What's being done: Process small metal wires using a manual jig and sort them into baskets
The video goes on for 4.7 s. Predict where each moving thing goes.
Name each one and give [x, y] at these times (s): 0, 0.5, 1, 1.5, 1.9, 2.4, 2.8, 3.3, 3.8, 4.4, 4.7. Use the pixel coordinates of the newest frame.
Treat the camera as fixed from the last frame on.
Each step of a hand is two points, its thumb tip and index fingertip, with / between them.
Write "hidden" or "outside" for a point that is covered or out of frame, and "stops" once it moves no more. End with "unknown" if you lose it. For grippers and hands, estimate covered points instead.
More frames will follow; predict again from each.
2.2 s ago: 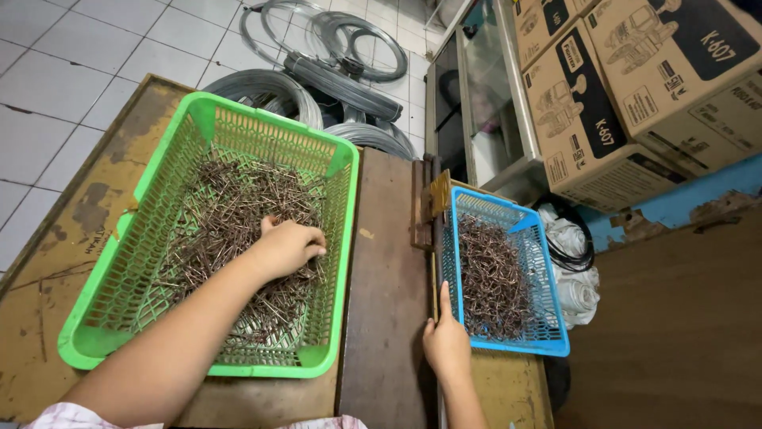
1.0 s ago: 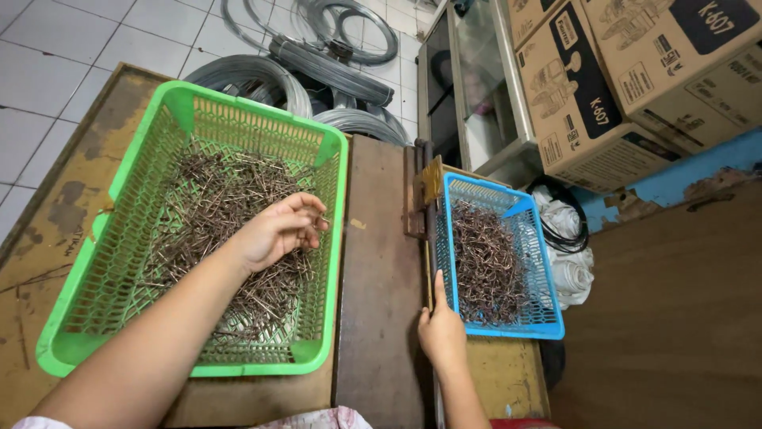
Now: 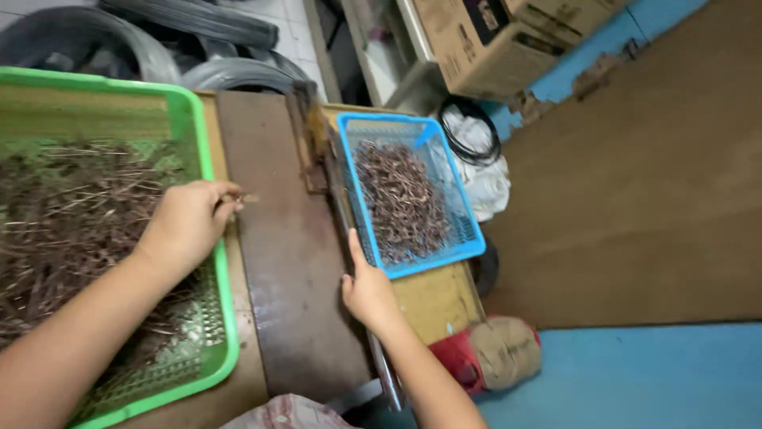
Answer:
long metal jig lever: [351, 235] [359, 221] [359, 220] [352, 226] [349, 227] [349, 227] [350, 231] [352, 231] [350, 236] stops
small U-shaped copper wire: [242, 198] [289, 156] [301, 155] [313, 155] [314, 154] [316, 154] [315, 153] [315, 153] hidden hidden hidden
left hand: [236, 205]/[242, 193] [260, 158]/[264, 165] [285, 158]/[291, 157] [292, 157]/[300, 153] [292, 157]/[301, 153] [294, 158]/[298, 136] [393, 221]/[403, 195] [397, 227]/[401, 198] [397, 230]/[400, 203] stops
right hand: [346, 280]/[352, 231] [356, 272]/[359, 218] [354, 273]/[360, 220] [349, 275]/[357, 224] [347, 275]/[354, 226] [348, 274]/[356, 224] [346, 274]/[351, 247] [344, 274]/[354, 242] [347, 276]/[353, 249] stops

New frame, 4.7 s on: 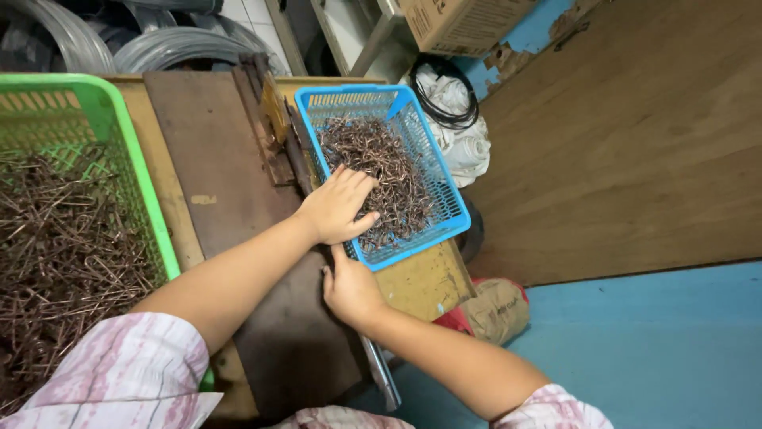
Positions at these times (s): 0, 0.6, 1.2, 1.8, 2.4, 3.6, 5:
long metal jig lever: [325, 230] [317, 226] [314, 223] [330, 194] [319, 226] [317, 226] [321, 219]
small U-shaped copper wire: hidden [270, 139] [264, 142] [270, 161] [291, 144] hidden hidden
left hand: [377, 217]/[376, 186] [263, 136]/[261, 124] [252, 141]/[253, 138] [259, 162]/[258, 155] [278, 176]/[277, 166] [273, 191]/[235, 96] [146, 295]/[98, 236]
right hand: [326, 270]/[331, 242] [319, 278]/[322, 224] [318, 277]/[320, 221] [334, 255]/[333, 184] [320, 280]/[326, 223] [318, 274]/[325, 222] [326, 266]/[331, 213]

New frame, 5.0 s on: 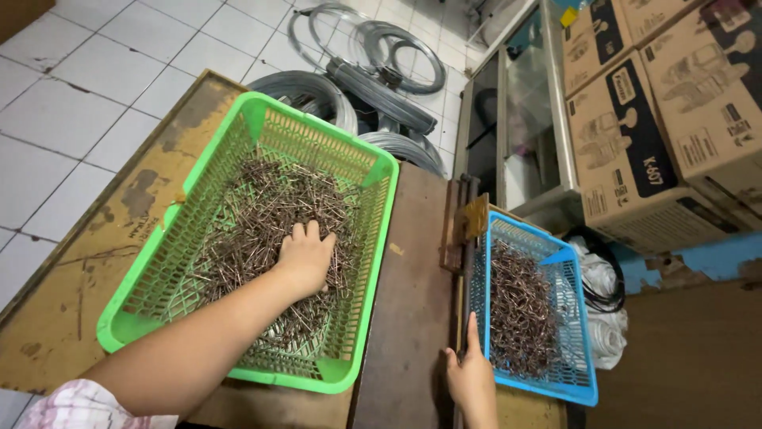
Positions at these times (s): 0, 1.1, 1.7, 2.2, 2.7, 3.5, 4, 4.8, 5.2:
long metal jig lever: [464, 312] [463, 314] [464, 315] [464, 314] [462, 313] [463, 314] [465, 312] [476, 315] [494, 311]
small U-shaped copper wire: hidden hidden hidden [345, 232] [320, 235] [347, 224] [358, 227] [440, 230] [443, 229]
left hand: [327, 292]/[329, 240] [338, 264]/[353, 239] [318, 242]/[332, 209] [339, 233]/[339, 231] [296, 197]/[332, 220] [341, 233]/[348, 226] [342, 241]/[346, 229] [405, 225]/[412, 225] [417, 229]/[425, 226]
right hand: [449, 352]/[475, 312] [449, 352]/[473, 312] [449, 351]/[473, 311] [449, 352]/[473, 312] [447, 349]/[473, 310] [448, 350]/[473, 311] [446, 352]/[471, 311] [458, 358]/[483, 310] [477, 355]/[492, 308]

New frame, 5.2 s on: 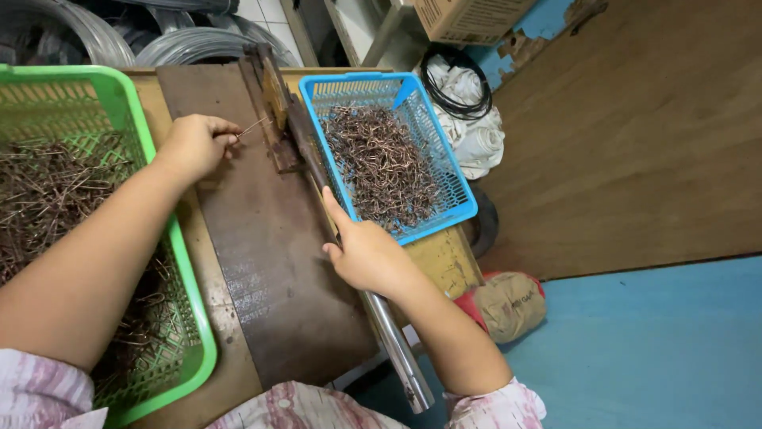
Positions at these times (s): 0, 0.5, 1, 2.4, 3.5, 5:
long metal jig lever: [325, 194] [326, 194] [323, 193] [322, 201] [329, 196] [325, 210]
small U-shaped copper wire: [249, 127] [254, 133] [268, 128] [279, 124] [279, 124] hidden
left hand: [235, 140]/[243, 133] [235, 146]/[240, 140] [254, 134]/[262, 124] [239, 117]/[219, 100] [384, 179]/[378, 169] [383, 186]/[378, 169]
right hand: [327, 250]/[324, 192] [332, 254]/[330, 195] [330, 252]/[327, 194] [330, 251]/[330, 196] [325, 241]/[332, 209] [330, 252]/[333, 226]

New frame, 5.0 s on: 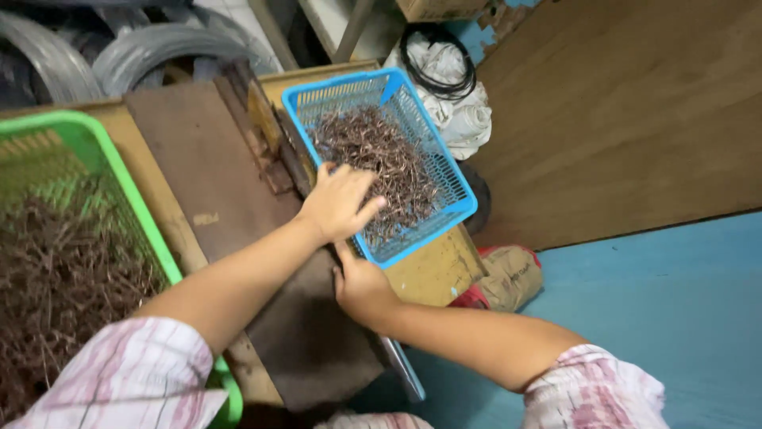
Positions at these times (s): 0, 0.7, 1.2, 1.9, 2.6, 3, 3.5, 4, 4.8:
small U-shaped copper wire: hidden hidden hidden [265, 145] [262, 149] [259, 149] [269, 171] [288, 154] hidden
left hand: [385, 200]/[377, 179] [388, 203]/[376, 180] [344, 193]/[333, 164] [258, 146]/[251, 144] [254, 152]/[251, 148] [252, 151]/[250, 148] [255, 174]/[252, 167] [278, 173]/[277, 174] [263, 208]/[254, 220]
right hand: [336, 270]/[336, 242] [339, 268]/[338, 240] [337, 274]/[335, 236] [335, 280]/[332, 229] [337, 281]/[332, 230] [340, 282]/[333, 231] [351, 275]/[340, 212] [340, 278]/[335, 226] [341, 275]/[337, 225]

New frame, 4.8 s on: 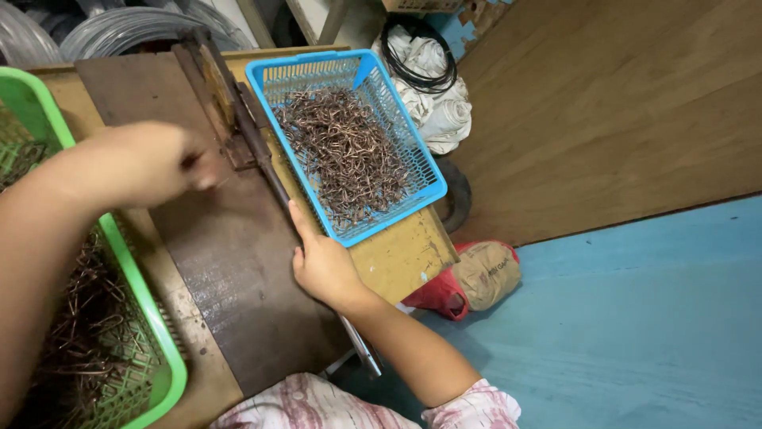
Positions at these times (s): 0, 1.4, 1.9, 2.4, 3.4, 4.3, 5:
small U-shaped copper wire: hidden hidden hidden hidden outside [29, 212] [42, 221]
left hand: [207, 175]/[199, 189] [107, 240]/[30, 220] [108, 241]/[76, 233] [101, 241]/[80, 235] outside/[10, 225] [16, 226]/[28, 198] [28, 231]/[36, 216]

